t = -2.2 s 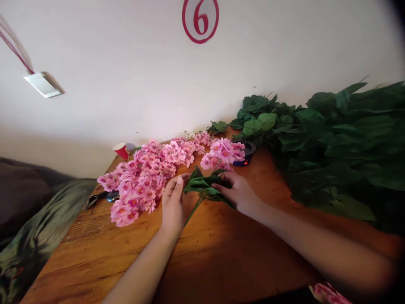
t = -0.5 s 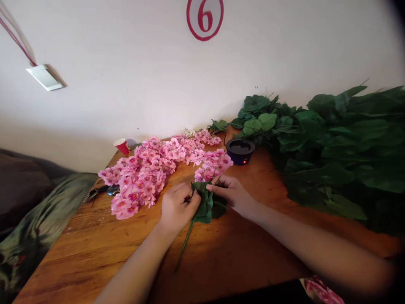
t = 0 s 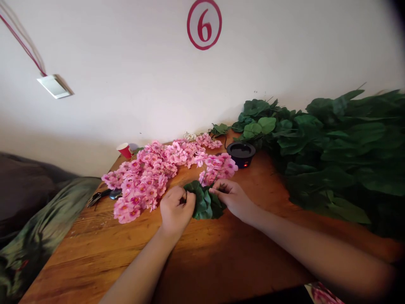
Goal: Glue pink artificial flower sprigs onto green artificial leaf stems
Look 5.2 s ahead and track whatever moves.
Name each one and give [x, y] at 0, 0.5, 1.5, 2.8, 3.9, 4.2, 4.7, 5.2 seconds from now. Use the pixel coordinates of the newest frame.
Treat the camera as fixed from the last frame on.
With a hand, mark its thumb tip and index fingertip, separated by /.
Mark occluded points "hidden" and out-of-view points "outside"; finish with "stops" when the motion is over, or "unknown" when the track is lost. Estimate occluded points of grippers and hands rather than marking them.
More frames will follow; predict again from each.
green leaf stem with pink blossoms: [206, 193] [207, 196] [212, 198] [209, 201] [199, 200] [198, 201] [197, 198] [204, 194]
pink flower sprig: hidden hidden hidden hidden hidden [171, 160] [203, 160] hidden
left hand: [187, 193]/[184, 206] [192, 191]/[188, 203] [214, 206]/[208, 204] [210, 201]/[205, 206] [202, 199]/[201, 203] [202, 198]/[201, 201] [200, 196]/[200, 199] [201, 195]/[200, 192]
right hand: [209, 190]/[216, 196] [208, 191]/[216, 197] [215, 184]/[218, 187] [213, 189]/[215, 193] [181, 168]/[178, 169] [177, 161]/[171, 164] [203, 165]/[208, 151] unknown

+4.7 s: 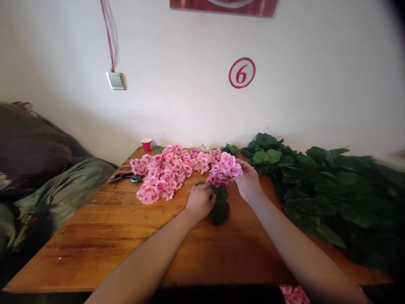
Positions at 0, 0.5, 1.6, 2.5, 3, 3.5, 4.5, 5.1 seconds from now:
green leaf stem with pink blossoms: [218, 193] [222, 192] [227, 197] [227, 180] stops
pink flower sprig: [229, 165] hidden [225, 179] [231, 190] [227, 195] [229, 201] [230, 205] [228, 206]
left hand: [214, 196]/[213, 199] [215, 195]/[215, 193] [220, 191]/[217, 193] [228, 202]/[227, 195] [230, 199]/[228, 192] [229, 205]/[233, 202] [234, 205]/[237, 204] [232, 208]/[235, 202]

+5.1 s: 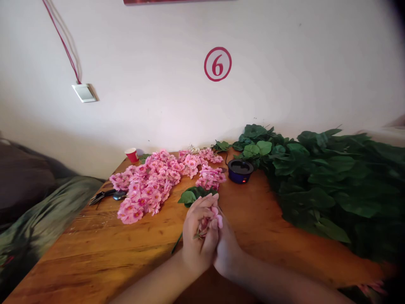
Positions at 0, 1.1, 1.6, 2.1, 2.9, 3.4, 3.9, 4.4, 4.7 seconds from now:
green leaf stem with pink blossoms: [203, 191] [203, 191] [203, 191] [203, 191] [210, 197] stops
pink flower sprig: [208, 221] [208, 226] [211, 226] [240, 198] [236, 179] [243, 153] [241, 160] stops
left hand: [213, 223]/[214, 216] [214, 227]/[216, 221] [219, 232]/[220, 212] [205, 218]/[196, 204] [204, 204]/[204, 206] stops
right hand: [216, 206]/[204, 203] [216, 207]/[202, 204] [211, 210]/[212, 217] [241, 179]/[243, 196] [238, 162]/[242, 174] [242, 143]/[250, 149] [238, 150]/[243, 154] [237, 153]/[240, 156] [238, 153]/[241, 156]

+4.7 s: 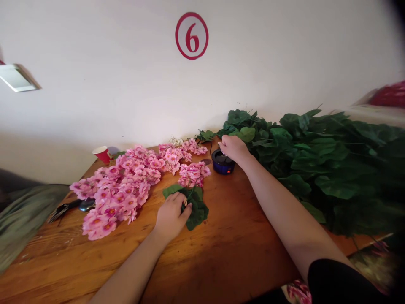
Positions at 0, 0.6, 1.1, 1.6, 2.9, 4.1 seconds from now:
pink flower sprig: [223, 153] [228, 139] [224, 151] [223, 152] [222, 151] [218, 193]
right hand: [220, 143]/[223, 147] [228, 128]/[234, 135] [221, 142]/[225, 147] [221, 143]/[224, 147] [219, 140]/[226, 145] [212, 178]/[224, 186]

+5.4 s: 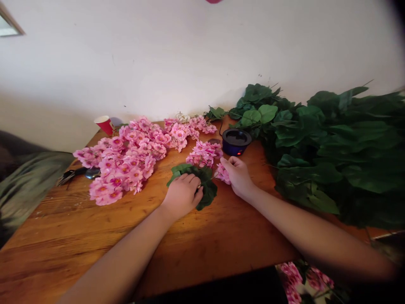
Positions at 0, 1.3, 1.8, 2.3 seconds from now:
pink flower sprig: [223, 172] [226, 179] [226, 184] [224, 186]
right hand: [221, 157]/[230, 168] [217, 181]/[218, 181] [213, 183]/[218, 186] [212, 184]/[217, 188]

